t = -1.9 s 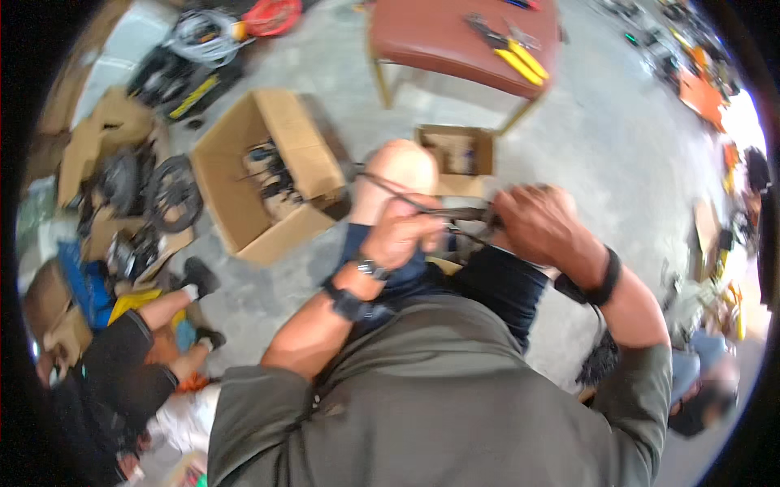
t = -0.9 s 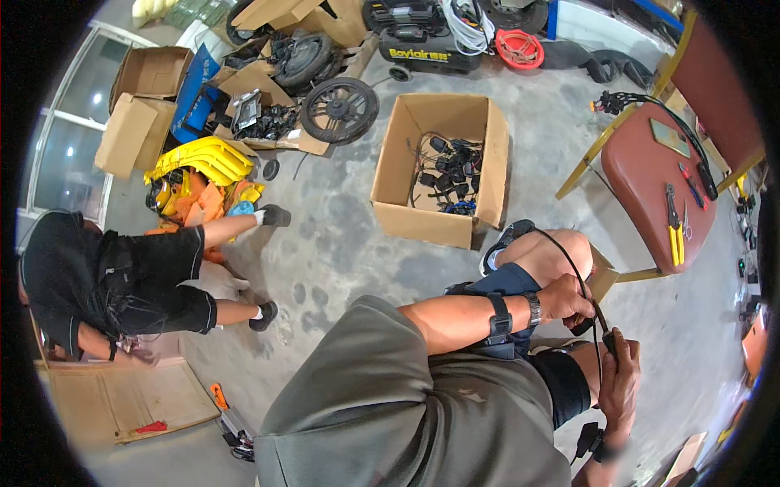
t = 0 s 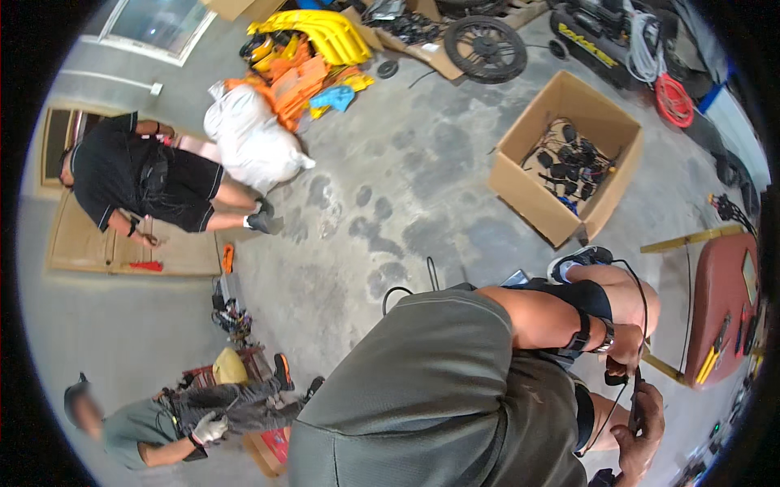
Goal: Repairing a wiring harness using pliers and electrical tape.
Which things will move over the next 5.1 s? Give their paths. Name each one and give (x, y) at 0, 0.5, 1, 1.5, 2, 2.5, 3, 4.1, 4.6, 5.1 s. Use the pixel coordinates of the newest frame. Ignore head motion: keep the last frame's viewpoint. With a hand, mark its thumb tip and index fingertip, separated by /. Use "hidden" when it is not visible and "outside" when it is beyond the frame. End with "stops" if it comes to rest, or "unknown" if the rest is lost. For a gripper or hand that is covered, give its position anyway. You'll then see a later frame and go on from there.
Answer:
pliers with black and grey handles: (636, 399) (634, 388) (655, 338) (650, 348) (629, 353) (623, 360) (647, 387) (613, 437) (653, 417) (628, 458)
black wiring harness cable: (639, 359) (636, 359) (634, 357) (632, 353) (610, 368) (612, 368) (610, 363) (627, 366) (623, 354) (608, 369)
roll of black electrical tape: (615, 377) (612, 378) (609, 376) (603, 377) (597, 379) (601, 376) (605, 373) (606, 378) (602, 371) (601, 366)
left hand: (627, 375)/(623, 374) (626, 378)/(620, 377) (622, 380)/(623, 375) (613, 385)/(613, 374) (609, 372)/(607, 371) (614, 368)/(615, 365) (615, 359)/(617, 360) (618, 378)/(617, 374) (612, 374)/(610, 367) (607, 379)/(602, 377)
right hand: (610, 432)/(641, 397) (615, 415)/(647, 375) (649, 349)/(663, 322) (664, 324)/(663, 330) (657, 314)/(644, 332) (650, 338)/(629, 355) (666, 397)/(659, 388) (637, 409)/(646, 394) (674, 405)/(679, 395) (642, 462)/(646, 457)

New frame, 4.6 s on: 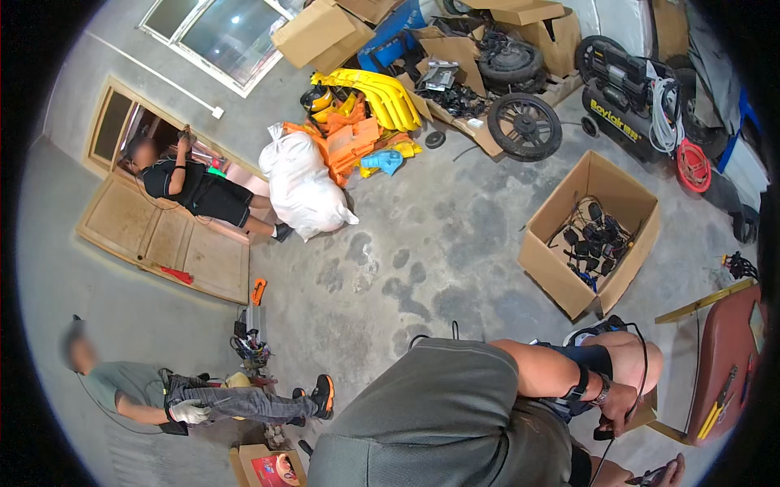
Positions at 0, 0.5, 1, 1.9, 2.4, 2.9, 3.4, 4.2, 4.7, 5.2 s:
pliers with black and grey handles: (651, 476) outside outside (635, 482) (621, 455) (610, 440) (614, 436) (615, 431) (612, 441) (619, 448)
black wiring harness cable: (625, 418) (608, 430) (605, 418) (611, 423) (610, 427) (604, 427) (599, 428) (594, 431) (602, 428) (617, 423)
roll of black electrical tape: (603, 433) (602, 428) (601, 421) (603, 429) (605, 433) (594, 433) (588, 434) (582, 437) (591, 436) (605, 433)
left hand: (613, 436)/(612, 431) (607, 439)/(603, 438) (608, 416)/(607, 415) (617, 416)/(616, 417) (614, 421)/(616, 422) (610, 419)/(612, 422) (606, 422)/(606, 424) (599, 427)/(592, 426) (606, 425)/(605, 424) (618, 419)/(619, 419)
right hand: (673, 463)/(679, 453) outside outside outside/(621, 481) (608, 468)/(616, 465) (602, 460)/(610, 456) (616, 455)/(619, 452) (624, 441)/(626, 443) (610, 457)/(618, 458) (607, 464)/(622, 463)

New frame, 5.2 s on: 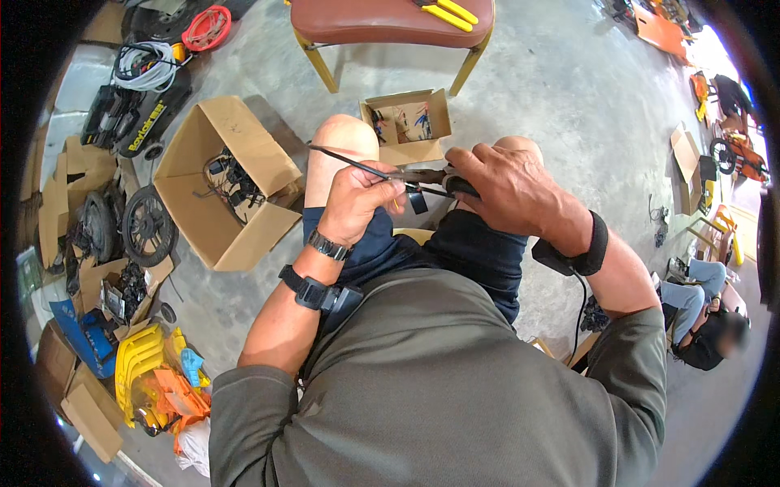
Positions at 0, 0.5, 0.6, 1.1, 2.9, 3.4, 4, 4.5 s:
pliers with black and grey handles: (441, 178) (452, 160) (452, 159) (433, 157) (454, 149) (446, 126) (485, 161) (478, 179)
black wiring harness cable: (405, 183) (415, 166) (413, 168) (406, 189) (418, 152) (419, 135) (401, 171) (398, 181)
roll of black electrical tape: (417, 200) (425, 179) (422, 181) (416, 198) (430, 169) (429, 145) (415, 190) (411, 197)
left hand: (397, 185)/(401, 178) (408, 164)/(411, 168) (406, 165)/(409, 169) (398, 184)/(402, 187) (410, 152)/(414, 157) (413, 134)/(416, 136) (387, 174)/(382, 183) (377, 180)/(378, 170)
right hand: (465, 193)/(470, 168) (471, 177)/(478, 159) (469, 177)/(469, 157) (455, 161)/(434, 127) (483, 153)/(484, 148) (473, 131)/(477, 124) (478, 188)/(485, 179) (481, 209)/(478, 187)

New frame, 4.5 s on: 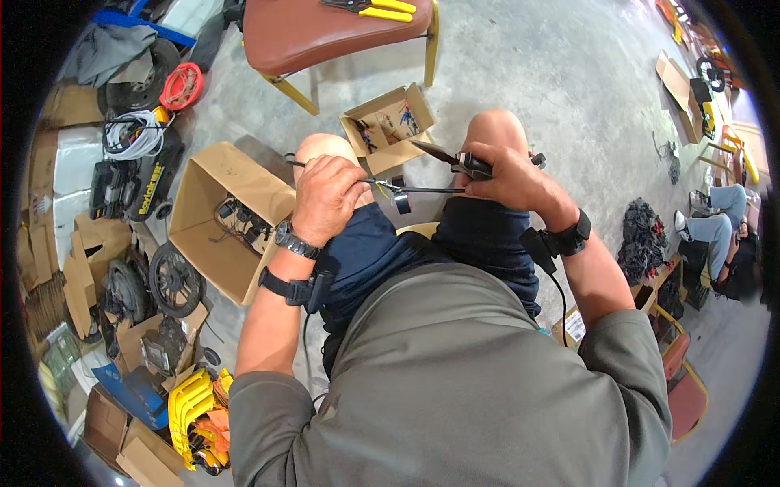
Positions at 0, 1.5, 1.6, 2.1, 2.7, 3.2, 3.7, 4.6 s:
pliers with black and grey handles: (457, 162) outside outside outside outside outside outside hidden
black wiring harness cable: (384, 184) (392, 134) (394, 136) (398, 150) (379, 165) (378, 176) (384, 179) (395, 190)
roll of black electrical tape: (400, 196) (406, 153) (408, 151) (410, 163) (397, 163) (394, 167) (403, 169) (400, 183)
left hand: (364, 189)/(362, 178) (390, 148)/(378, 153) (390, 145)/(378, 150) (381, 158)/(379, 154) (360, 176)/(359, 172) (362, 192)/(361, 189) (375, 191)/(367, 179) (390, 205)/(387, 196)
right hand: (472, 190)/(463, 169) outside outside (445, 154)/(457, 162) (437, 153)/(436, 148) (447, 148)/(438, 148) (451, 166)/(444, 160) (449, 179)/(440, 168)

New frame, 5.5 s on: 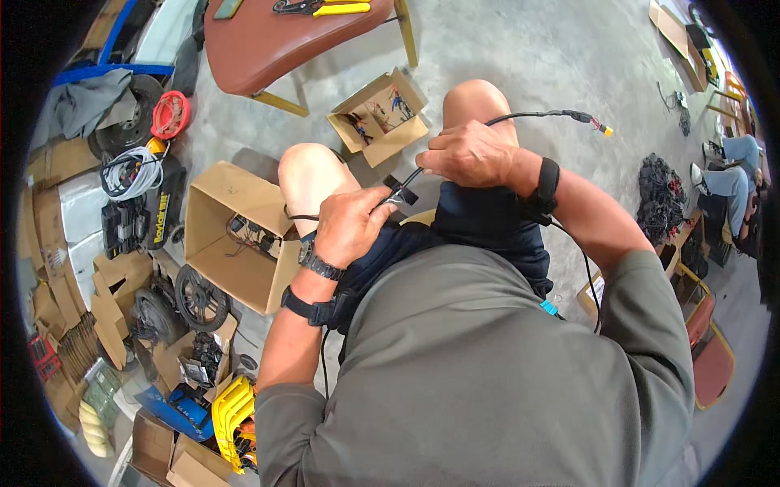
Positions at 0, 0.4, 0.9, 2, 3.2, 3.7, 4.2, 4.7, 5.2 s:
black wiring harness cable: (392, 195) (390, 191) (394, 193) (393, 192) (410, 184) (393, 161) (366, 133) (385, 118) (408, 174)
roll of black electrical tape: (400, 191) (403, 179) (407, 178) (403, 184) (402, 175) hidden hidden hidden (415, 178)
left hand: (391, 209)/(386, 195) (393, 203)/(386, 190) (394, 210)/(389, 196) (396, 203)/(390, 199) (404, 200)/(396, 193) (442, 140)/(441, 141) (430, 119)/(429, 119) (452, 117)/(448, 113) (405, 187)/(401, 178)
right hand: (434, 172)/(434, 165) (430, 169)/(428, 159) (427, 166)/(424, 156) (424, 170)/(425, 157) (441, 167)/(439, 160) (462, 111)/(456, 108) (454, 80)/(444, 83) (480, 85)/(472, 80) (447, 154)/(445, 144)

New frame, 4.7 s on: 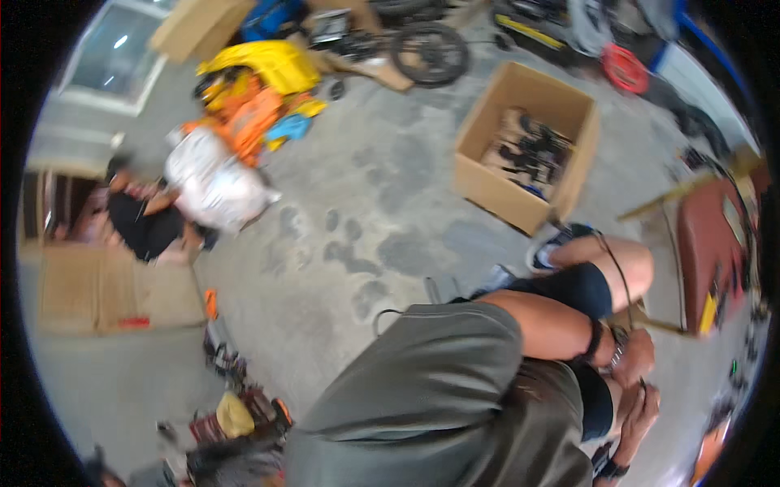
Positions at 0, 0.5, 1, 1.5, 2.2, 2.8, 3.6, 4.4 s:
black wiring harness cable: (630, 319) (612, 352) (602, 333) (605, 324) (613, 313) (606, 323) (593, 309) (594, 317)
roll of black electrical tape: hidden (608, 357) (600, 347) (597, 329) (605, 320) (591, 325) (596, 317) (595, 320)
left hand: (628, 373)/(629, 369) (608, 353)/(611, 348) (596, 329)/(604, 329) (592, 320)/(603, 324) (601, 317)/(606, 314) (597, 318)/(599, 314) (587, 300)/(590, 297) (591, 319)/(591, 312)
right hand: (643, 391)/(644, 384) (615, 376)/(620, 374) (602, 363)/(613, 353) (591, 342)/(609, 328) (604, 332)/(615, 318) (600, 332)/(605, 323) (596, 333)/(602, 323) (594, 333)/(598, 328)

